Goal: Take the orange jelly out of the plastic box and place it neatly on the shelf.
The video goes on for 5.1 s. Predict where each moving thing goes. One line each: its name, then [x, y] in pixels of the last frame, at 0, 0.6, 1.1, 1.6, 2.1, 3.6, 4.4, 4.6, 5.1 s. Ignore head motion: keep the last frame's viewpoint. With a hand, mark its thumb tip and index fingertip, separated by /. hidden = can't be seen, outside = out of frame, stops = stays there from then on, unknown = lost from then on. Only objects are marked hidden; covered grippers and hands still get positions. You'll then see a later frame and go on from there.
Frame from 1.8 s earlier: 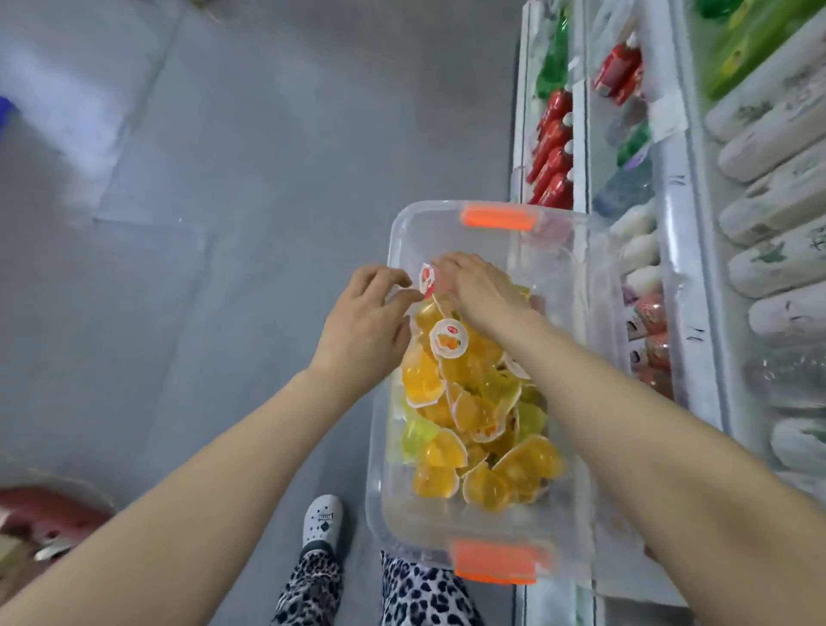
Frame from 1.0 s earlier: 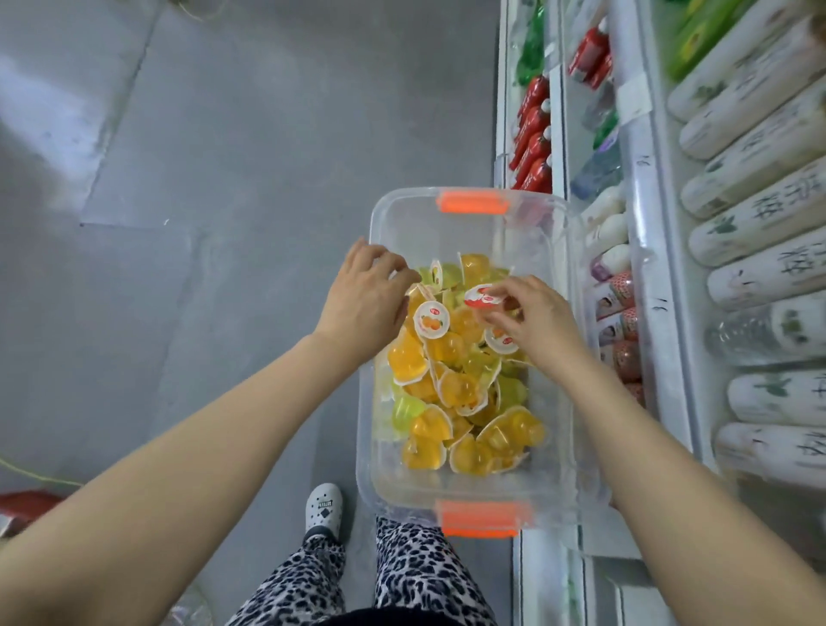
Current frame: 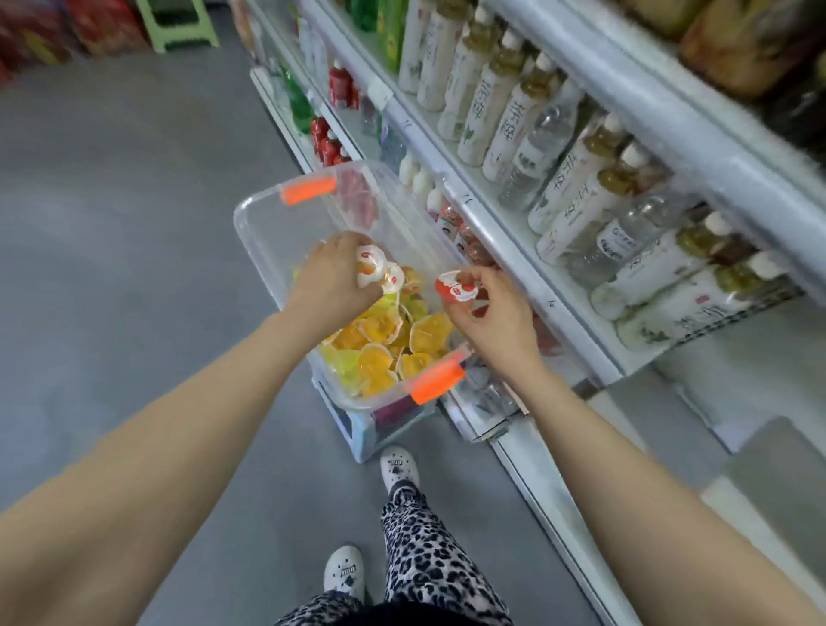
red jelly cup: [456, 288] outside outside outside outside hidden hidden hidden hidden
orange jelly cup: [369, 265] [670, 483] outside outside outside hidden hidden hidden hidden
orange jelly cup: hidden hidden hidden hidden hidden hidden [388, 273] [383, 278] [426, 301]
left hand: [375, 285]/[365, 247] [708, 543]/[686, 446] outside outside outside [555, 431]/[565, 391] [341, 321]/[353, 304] [335, 321]/[347, 308] [348, 332]/[342, 314]
right hand: [446, 303]/[457, 283] outside outside outside outside [699, 481]/[698, 429] [400, 294]/[389, 264] [388, 291]/[383, 265] [422, 324]/[418, 294]

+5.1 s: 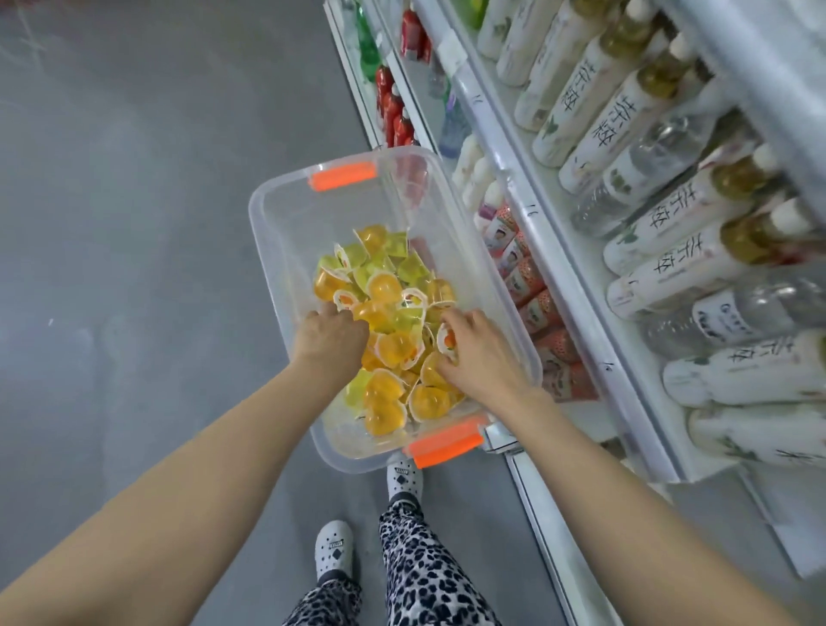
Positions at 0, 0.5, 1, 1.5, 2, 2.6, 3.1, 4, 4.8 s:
orange jelly cup: [447, 339] [454, 329] [521, 424] outside hidden hidden outside outside outside
orange jelly cup: hidden hidden [400, 413] outside hidden hidden hidden hidden hidden
left hand: [355, 352]/[353, 329] [384, 359]/[372, 317] [425, 428]/[410, 360] outside unknown
right hand: [439, 361]/[442, 322] [446, 345]/[460, 313] [488, 425]/[539, 386] outside unknown

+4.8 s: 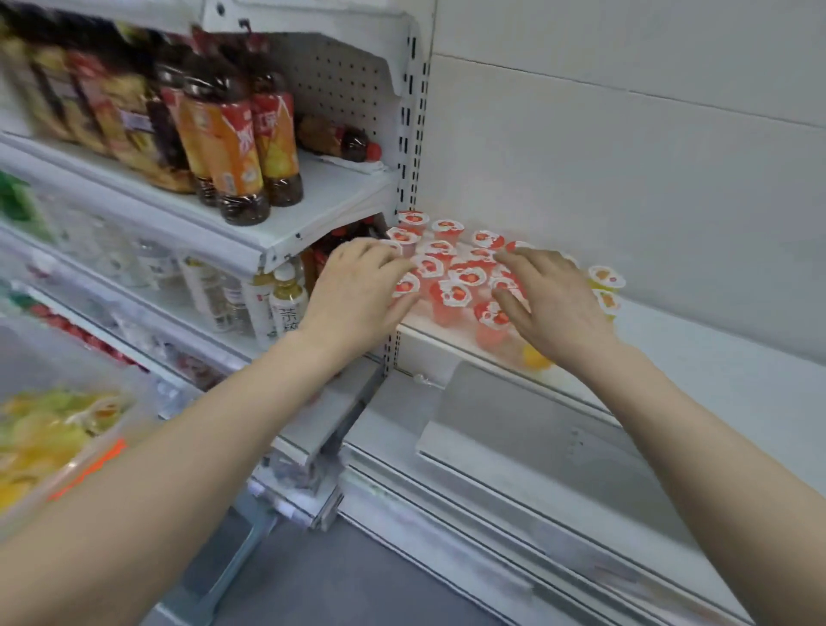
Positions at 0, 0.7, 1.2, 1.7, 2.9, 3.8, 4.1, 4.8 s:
orange jelly cup: hidden hidden [60, 449] [35, 407] [88, 405] [625, 368] [615, 355] [596, 329]
orange jelly cup: hidden hidden hidden hidden outside [493, 387] [546, 372] [588, 364]
left hand: [415, 293]/[407, 268] outside outside [19, 460]/[10, 444] [29, 464]/[10, 424] [511, 414]/[503, 353] [559, 396]/[546, 341] [600, 381]/[582, 336]
right hand: [500, 289]/[504, 263] [87, 436]/[101, 410] [63, 462]/[72, 442] [48, 422]/[43, 396] [102, 420]/[117, 391] [600, 367]/[624, 349] [591, 359]/[609, 344] [606, 339]/[599, 319]

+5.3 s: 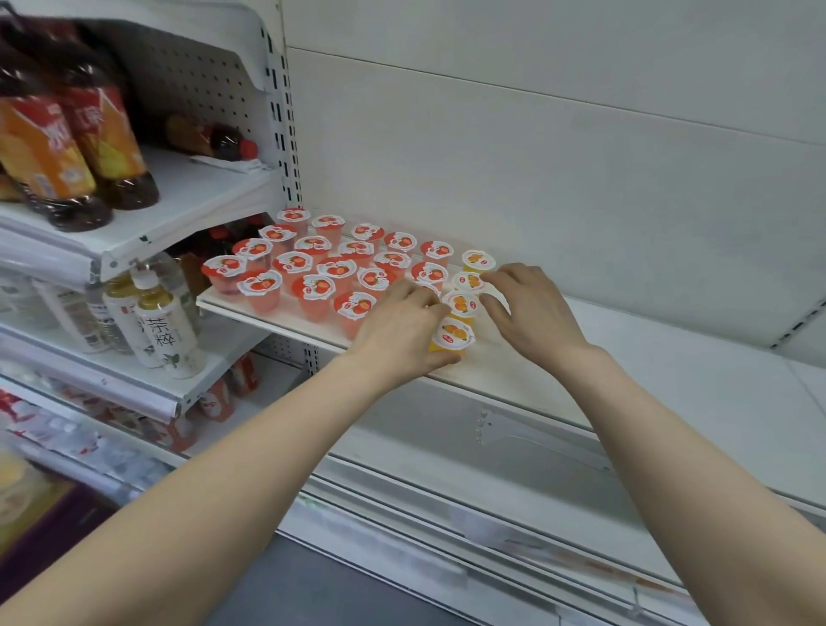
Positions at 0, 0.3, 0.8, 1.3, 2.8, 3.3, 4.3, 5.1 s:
orange jelly cup: hidden hidden hidden hidden outside outside [47, 403] [525, 303]
orange jelly cup: hidden hidden hidden hidden hidden outside outside [424, 297]
left hand: [461, 352]/[446, 307] [368, 307]/[359, 277] outside outside outside outside outside [448, 314]/[430, 280]
right hand: [487, 294]/[486, 278] [437, 285]/[440, 264] [125, 355]/[145, 319] outside outside outside [66, 422]/[85, 381] [511, 317]/[527, 293]

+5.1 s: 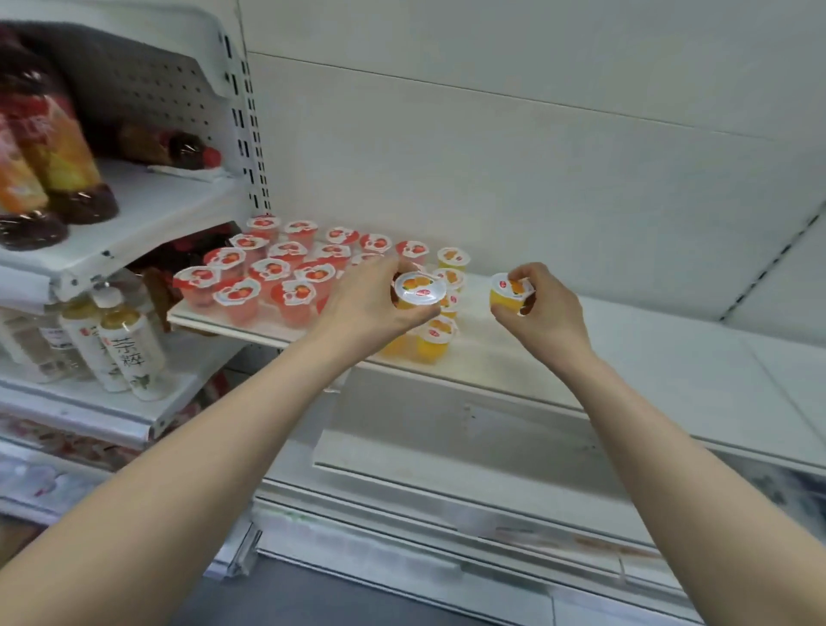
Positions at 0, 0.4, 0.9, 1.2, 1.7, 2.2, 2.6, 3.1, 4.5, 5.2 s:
orange jelly cup: [510, 292] [495, 280] [492, 270] stops
orange jelly cup: [419, 290] [446, 260] [465, 250] [500, 277] [495, 287] [490, 292] stops
left hand: [441, 307]/[420, 276] [464, 270]/[443, 251] [478, 262]/[463, 241] [511, 287]/[489, 265] [507, 300]/[485, 271] [416, 265]/[404, 242] [142, 342]/[141, 312] outside outside outside
right hand: [496, 307]/[510, 283] [490, 294]/[496, 275] [488, 287]/[490, 263] [518, 273]/[514, 249] [524, 273]/[520, 252] [473, 264]/[472, 240] [241, 333]/[245, 294] outside outside outside

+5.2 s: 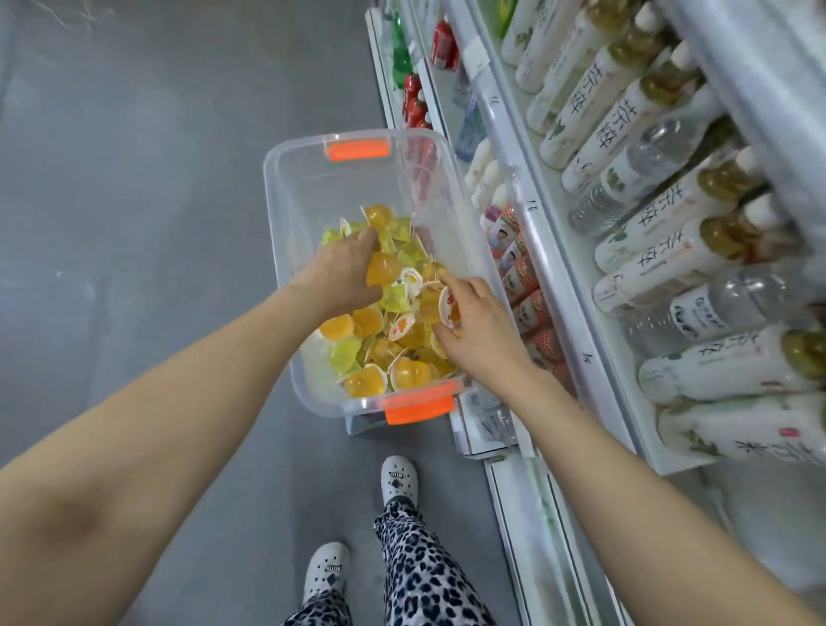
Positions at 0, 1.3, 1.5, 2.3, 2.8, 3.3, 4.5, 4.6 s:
orange jelly cup: [381, 268] outside hidden hidden hidden hidden hidden hidden

